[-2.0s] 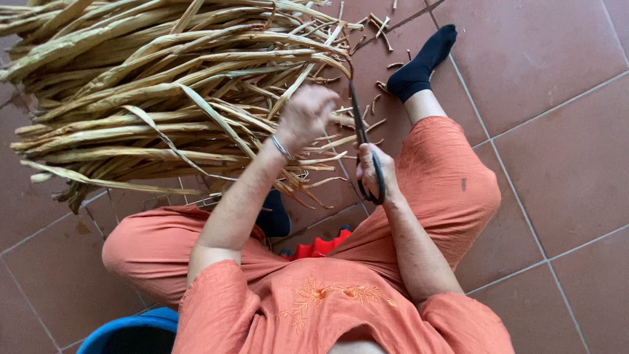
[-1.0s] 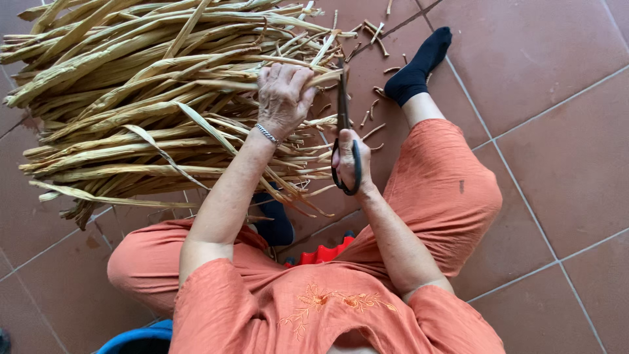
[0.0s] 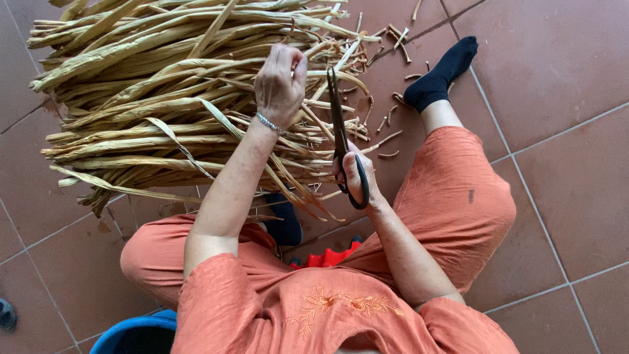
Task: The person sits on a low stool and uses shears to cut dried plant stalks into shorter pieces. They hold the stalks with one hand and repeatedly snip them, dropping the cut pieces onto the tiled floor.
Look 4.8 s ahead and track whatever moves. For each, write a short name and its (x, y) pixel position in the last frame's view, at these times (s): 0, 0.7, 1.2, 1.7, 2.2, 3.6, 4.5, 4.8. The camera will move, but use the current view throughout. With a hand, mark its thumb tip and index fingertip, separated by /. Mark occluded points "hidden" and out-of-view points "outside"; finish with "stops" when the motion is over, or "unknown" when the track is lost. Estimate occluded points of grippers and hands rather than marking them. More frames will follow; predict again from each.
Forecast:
black-handled shears: (341, 141) (360, 136) (330, 154) (354, 133) (349, 133) (341, 148) (349, 141) (345, 139)
dried plant stalk: (251, 63) (245, 76) hidden hidden hidden hidden hidden hidden
dried plant stalk: hidden hidden (275, 47) (293, 67) (292, 79) (300, 86) (294, 82) (293, 80)
left hand: (304, 54)/(298, 58) (312, 97)/(305, 99) (302, 60)/(296, 59) (299, 66)/(297, 64) (303, 80)/(301, 75) (307, 92)/(303, 84) (300, 86)/(296, 75) (296, 77)/(298, 72)
right hand: (350, 155)/(336, 137) (366, 146)/(347, 136) (324, 167)/(328, 159) (355, 147)/(354, 126) (346, 142)/(350, 123) (334, 161)/(340, 151) (340, 157)/(352, 132) (336, 155)/(348, 130)

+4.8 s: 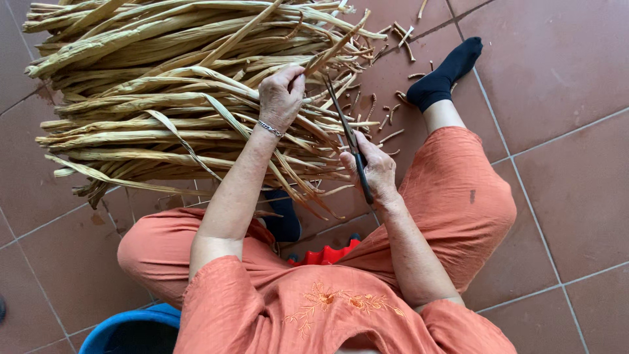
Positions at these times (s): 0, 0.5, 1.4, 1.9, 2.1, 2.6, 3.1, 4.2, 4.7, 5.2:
black-handled shears: (349, 138) (346, 136) (362, 129) (368, 126) (350, 152) (353, 148) (340, 142) (337, 159) (340, 158) (387, 132)
dried plant stalk: (298, 77) (301, 79) (303, 86) (297, 83) (300, 88) (299, 94) (291, 95) hidden hidden hidden
pale dried plant stalk: hidden hidden hidden hidden hidden hidden hidden (287, 65) (244, 37) (292, 68)
left hand: (301, 74)/(303, 68) (308, 79)/(307, 73) (310, 85)/(308, 79) (303, 88)/(304, 74) (310, 96)/(307, 85) (310, 95)/(307, 93) (308, 102)/(308, 100) (284, 74)/(291, 59) (237, 36)/(237, 43) (290, 79)/(288, 58)
right hand: (340, 154)/(352, 129) (336, 150)/(348, 124) (355, 136)/(366, 115) (363, 139)/(360, 129) (344, 161)/(349, 150) (351, 159)/(351, 147) (336, 149)/(338, 134) (329, 171)/(338, 165) (331, 168)/(335, 163) (391, 148)/(382, 127)

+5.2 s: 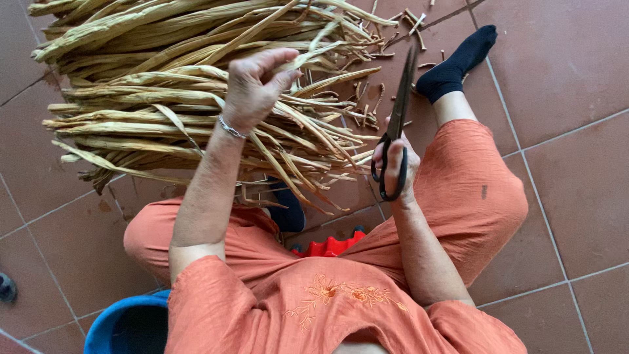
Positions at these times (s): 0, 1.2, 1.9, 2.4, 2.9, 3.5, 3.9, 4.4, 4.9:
black-handled shears: (395, 128) (354, 140) (356, 145) (370, 130) (388, 137) (392, 123) (398, 119) (412, 123) (388, 129)
dried plant stalk: hidden hidden (303, 60) (311, 83) (300, 69) (290, 72) (296, 76) hidden hidden
left hand: (297, 71)/(296, 51) (320, 139)/(319, 128) (321, 61)/(320, 54) (323, 88)/(326, 73) (311, 66)/(315, 68) (290, 64)/(295, 67) (295, 66)/(301, 71) (324, 78)/(323, 73) (323, 64)/(323, 61)
right hand: (399, 144)/(390, 122) (347, 152)/(350, 138) (357, 154)/(347, 157) (363, 144)/(374, 119) (387, 151)/(377, 136) (404, 137)/(386, 117) (404, 127)/(382, 124) (416, 128)/(395, 126) (396, 135)/(377, 139)

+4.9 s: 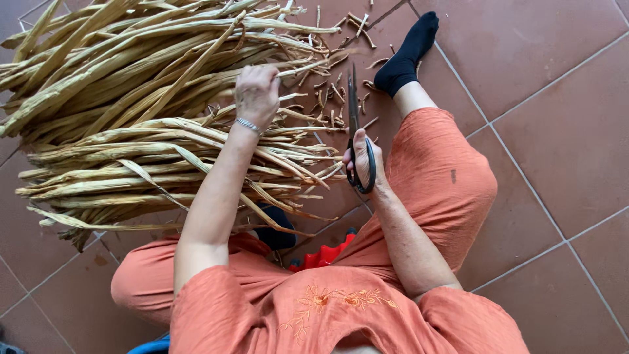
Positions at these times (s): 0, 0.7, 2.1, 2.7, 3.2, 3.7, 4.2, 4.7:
black-handled shears: (354, 128) (345, 127) (345, 130) (350, 129) (314, 154) (312, 151) (320, 144) (312, 136)
dried plant stalk: (260, 77) (262, 93) (261, 92) (260, 112) hidden hidden hidden hidden
dried plant stalk: hidden hidden hidden hidden hidden (213, 79) (237, 97) (242, 96)
left hand: (278, 78)/(277, 75) (277, 93)/(277, 89) (270, 93)/(268, 91) (274, 119)/(270, 115) (229, 84)/(229, 84) (232, 81)/(234, 80) (250, 90)/(250, 84) (255, 96)/(253, 95)
right hand: (361, 133)/(347, 139) (349, 138)/(342, 123) (353, 135)/(342, 155) (355, 136)/(340, 137) (311, 165)/(311, 150) (312, 163)/(311, 151) (319, 154)/(319, 138) (314, 149)/(316, 132)

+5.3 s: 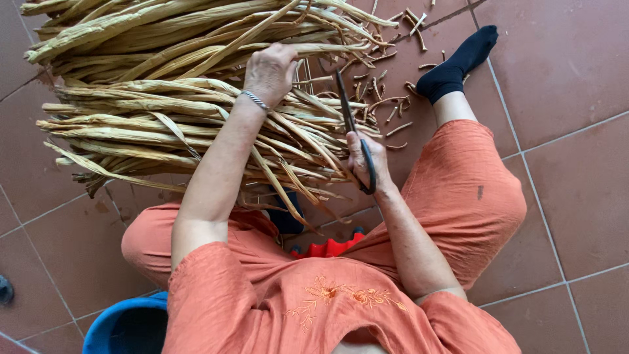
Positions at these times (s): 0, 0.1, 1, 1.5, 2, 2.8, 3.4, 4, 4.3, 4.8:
black-handled shears: (351, 128) (348, 129) (364, 130) (374, 124) (348, 136) (360, 135) (381, 129) (382, 130) (390, 130) (415, 128)
dried plant stalk: hidden (277, 48) (288, 72) (294, 79) (284, 97) hidden hidden hidden hidden hidden
dried plant stalk: hidden hidden hidden hidden hidden (284, 61) (272, 70) (269, 67) (269, 85) hidden
left hand: (299, 59)/(295, 59) (295, 52)/(296, 49) (304, 68)/(306, 65) (307, 77)/(309, 75) (310, 84)/(304, 89) (305, 66)/(305, 62) (288, 71)/(289, 67) (282, 67)/(285, 68) (296, 83)/(296, 87) (277, 27)/(269, 24)
right hand: (350, 136)/(344, 143) (348, 137)/(343, 145) (373, 147)/(357, 128) (382, 136)/(361, 128) (346, 147)/(346, 142) (371, 146)/(358, 128) (389, 150)/(377, 121) (388, 146)/(375, 124) (392, 141)/(376, 135) (415, 144)/(405, 118)

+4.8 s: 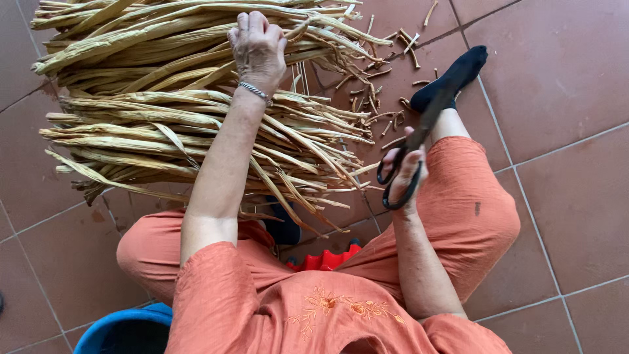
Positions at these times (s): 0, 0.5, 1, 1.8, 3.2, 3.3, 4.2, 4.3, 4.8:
black-handled shears: (418, 138) (343, 140) (341, 141) (346, 132) (350, 133) (353, 134) (369, 138) stops
dried plant stalk: (260, 39) (268, 84) (264, 96) hidden hidden hidden hidden hidden hidden
dried plant stalk: hidden hidden hidden hidden (273, 20) (273, 26) (281, 95) hidden hidden
left hand: (286, 38)/(279, 35) (296, 79)/(297, 82) (303, 99)/(295, 105) (304, 68)/(301, 70) (308, 32)/(305, 22) (306, 38)/(303, 37) (315, 98)/(302, 103) (329, 72)/(327, 61) (325, 47)/(322, 46)
right hand: (418, 153)/(408, 128) (345, 154)/(347, 129) (338, 151)/(334, 147) (342, 150)/(349, 125) (352, 145)/(345, 159) (355, 145)/(344, 146) (378, 141)/(355, 144) (380, 142)/(357, 144) (376, 147)/(361, 138)

